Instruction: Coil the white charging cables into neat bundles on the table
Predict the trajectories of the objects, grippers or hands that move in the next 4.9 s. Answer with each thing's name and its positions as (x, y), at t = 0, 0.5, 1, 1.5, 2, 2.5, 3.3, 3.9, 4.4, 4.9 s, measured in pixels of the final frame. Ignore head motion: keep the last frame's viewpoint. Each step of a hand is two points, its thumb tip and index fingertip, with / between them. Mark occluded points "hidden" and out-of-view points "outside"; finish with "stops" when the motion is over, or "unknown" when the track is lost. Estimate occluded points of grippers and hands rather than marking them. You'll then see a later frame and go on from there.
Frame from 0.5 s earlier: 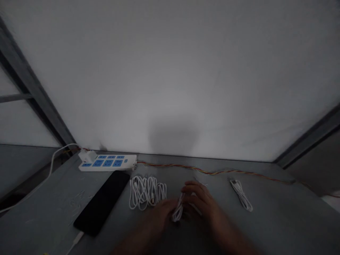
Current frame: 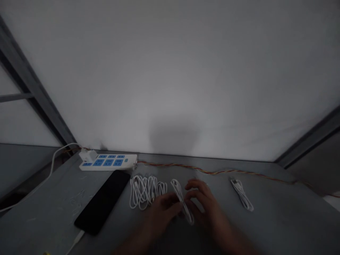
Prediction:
white charging cable: (182, 202) (179, 198) (178, 202) (180, 214) (180, 215) (181, 205) (203, 181) (227, 185) (233, 194) (233, 194)
white charging cable: (163, 189) (163, 189) (163, 189) (163, 189) (163, 189) (163, 189) (163, 189) (162, 205) (171, 209) (173, 225)
left hand: (185, 201)/(186, 207) (184, 205)/(183, 205) (182, 200)/(178, 205) (187, 215)/(187, 210) (184, 216)/(186, 206) (185, 207)/(183, 204) (169, 192)/(170, 184) (159, 202)/(173, 197) (169, 206)/(175, 206) (170, 186)/(171, 201)
right hand: (188, 197)/(186, 200) (187, 200)/(185, 203) (186, 199)/(183, 199) (183, 212)/(185, 214) (181, 213)/(184, 219) (183, 204)/(183, 204) (208, 189)/(204, 174) (207, 186)/(203, 179) (185, 205)/(174, 200) unknown

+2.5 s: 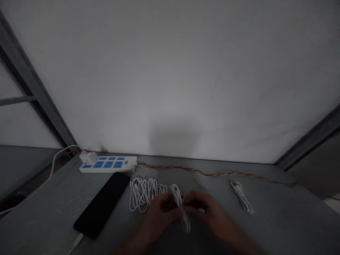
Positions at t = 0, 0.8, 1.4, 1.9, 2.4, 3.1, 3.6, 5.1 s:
white charging cable: (181, 208) (203, 183) (227, 186) (232, 196) stops
white charging cable: (163, 190) (163, 190) (164, 204) (172, 209) (174, 222) (175, 223) (174, 216) (183, 203)
left hand: (185, 209)/(183, 206) (169, 194)/(170, 187) (159, 205)/(173, 199) (169, 208)/(175, 209) (170, 188)/(171, 204) (176, 197)/(177, 193) (179, 223)/(175, 202) (164, 193)/(170, 187)
right hand: (183, 206)/(183, 207) (208, 191)/(203, 176) (207, 188)/(202, 182) (185, 208)/(174, 203) unknown

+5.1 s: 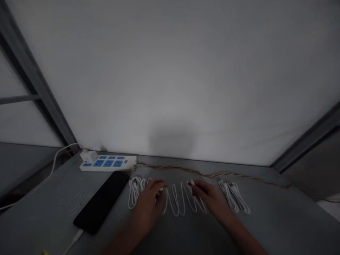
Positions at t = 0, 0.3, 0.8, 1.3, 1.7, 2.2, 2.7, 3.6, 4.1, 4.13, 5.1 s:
white charging cable: (181, 200) (179, 197) (179, 201) (179, 191) (176, 189) (177, 188) (178, 190) (178, 191) (178, 191) (178, 191) (176, 188)
left hand: (163, 192)/(169, 186) (162, 183)/(159, 173) (166, 187)/(167, 182) (167, 200)/(171, 197) (166, 205)/(172, 202) (166, 205)/(171, 202) (169, 204)/(174, 202) (167, 204)/(169, 202) (168, 206)/(174, 204) (168, 206)/(174, 204) (167, 204)/(174, 201)
right hand: (191, 184)/(190, 188) (197, 182)/(193, 182) (198, 184)/(192, 187) (190, 197)/(187, 197) (190, 197)/(187, 196) (189, 196)/(184, 195) (187, 197)/(183, 195) (191, 202)/(184, 197) (192, 204)/(185, 202) (192, 204)/(185, 202) (193, 201)/(186, 197)

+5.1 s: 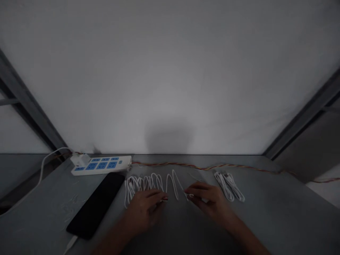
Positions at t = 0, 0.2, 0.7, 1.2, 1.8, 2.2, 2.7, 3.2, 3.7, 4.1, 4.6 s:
white charging cable: (172, 184) (171, 184) (176, 196) (172, 198) (170, 189) (173, 185) (174, 190) (172, 189) (175, 185) (177, 189) (180, 192)
left hand: (163, 201)/(170, 197) (163, 201)/(170, 198) (153, 182)/(156, 179) (150, 187)/(147, 191) (143, 170)/(142, 176) (131, 166)/(126, 171) (144, 169)/(145, 174) (148, 172)/(149, 173) (145, 171)/(146, 173) (142, 168)/(142, 171) (153, 178)/(150, 178)
right hand: (189, 194)/(181, 192) (189, 194)/(182, 192) (201, 178)/(197, 188) (190, 200)/(194, 194) (201, 179)/(201, 182) (213, 166)/(217, 171) (209, 170)/(206, 166) (207, 173)/(203, 169) (206, 172)/(206, 170) (207, 173)/(206, 171) (211, 169)/(205, 168)

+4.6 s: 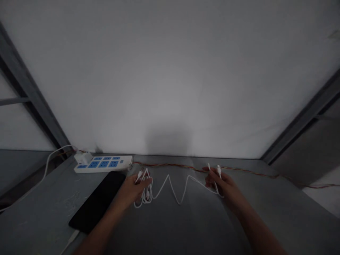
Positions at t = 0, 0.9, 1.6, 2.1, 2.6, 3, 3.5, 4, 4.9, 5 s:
white charging cable: (179, 191) (173, 199) (173, 192) (172, 194) (172, 197) (174, 209) (177, 214) (175, 205) (170, 195) (170, 195)
thin white twist tie: hidden (195, 179) (195, 179) (195, 179) (195, 179) (195, 179) (195, 179) (196, 174) (199, 166) (199, 166)
left hand: (153, 177)/(150, 177) (172, 192)/(165, 181) (164, 187)/(164, 196) (166, 191)/(167, 187) (172, 198)/(179, 196) (177, 215)/(181, 216) (177, 217)/(179, 224) (176, 206)/(173, 222) (170, 191)/(171, 203) (170, 193)/(172, 204)
right hand: (209, 170)/(203, 169) (181, 189)/(182, 199) (186, 183)/(178, 194) (176, 205)/(171, 190) (171, 200)/(165, 203) (174, 202)/(172, 193) (172, 211)/(170, 214) (190, 179)/(188, 181) (202, 168)/(200, 171) (199, 169)/(198, 173)

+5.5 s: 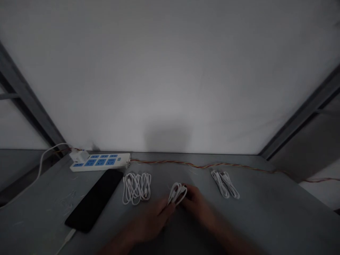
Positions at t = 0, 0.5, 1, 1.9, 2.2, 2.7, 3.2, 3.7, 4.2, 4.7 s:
white charging cable: (175, 196) (173, 196) (171, 192) (174, 199) (174, 196) (174, 192) (174, 190) (174, 189) (173, 193) (175, 203)
left hand: (176, 201)/(176, 214) (175, 198)/(176, 190) (173, 193)/(177, 186) (169, 208)/(172, 189) (177, 205)/(180, 188) (171, 202)/(174, 184) (167, 204)/(169, 188) (170, 201)/(172, 186) (173, 204)/(172, 182) (170, 200)/(178, 186)
right hand: (173, 192)/(172, 198) (175, 201)/(168, 205) (173, 199)/(165, 202) (171, 199)/(170, 200) (172, 198)/(168, 199) (170, 198)/(166, 197) (167, 198)/(165, 198) (168, 197)/(168, 201) (173, 196)/(170, 201) (179, 197)/(177, 200)

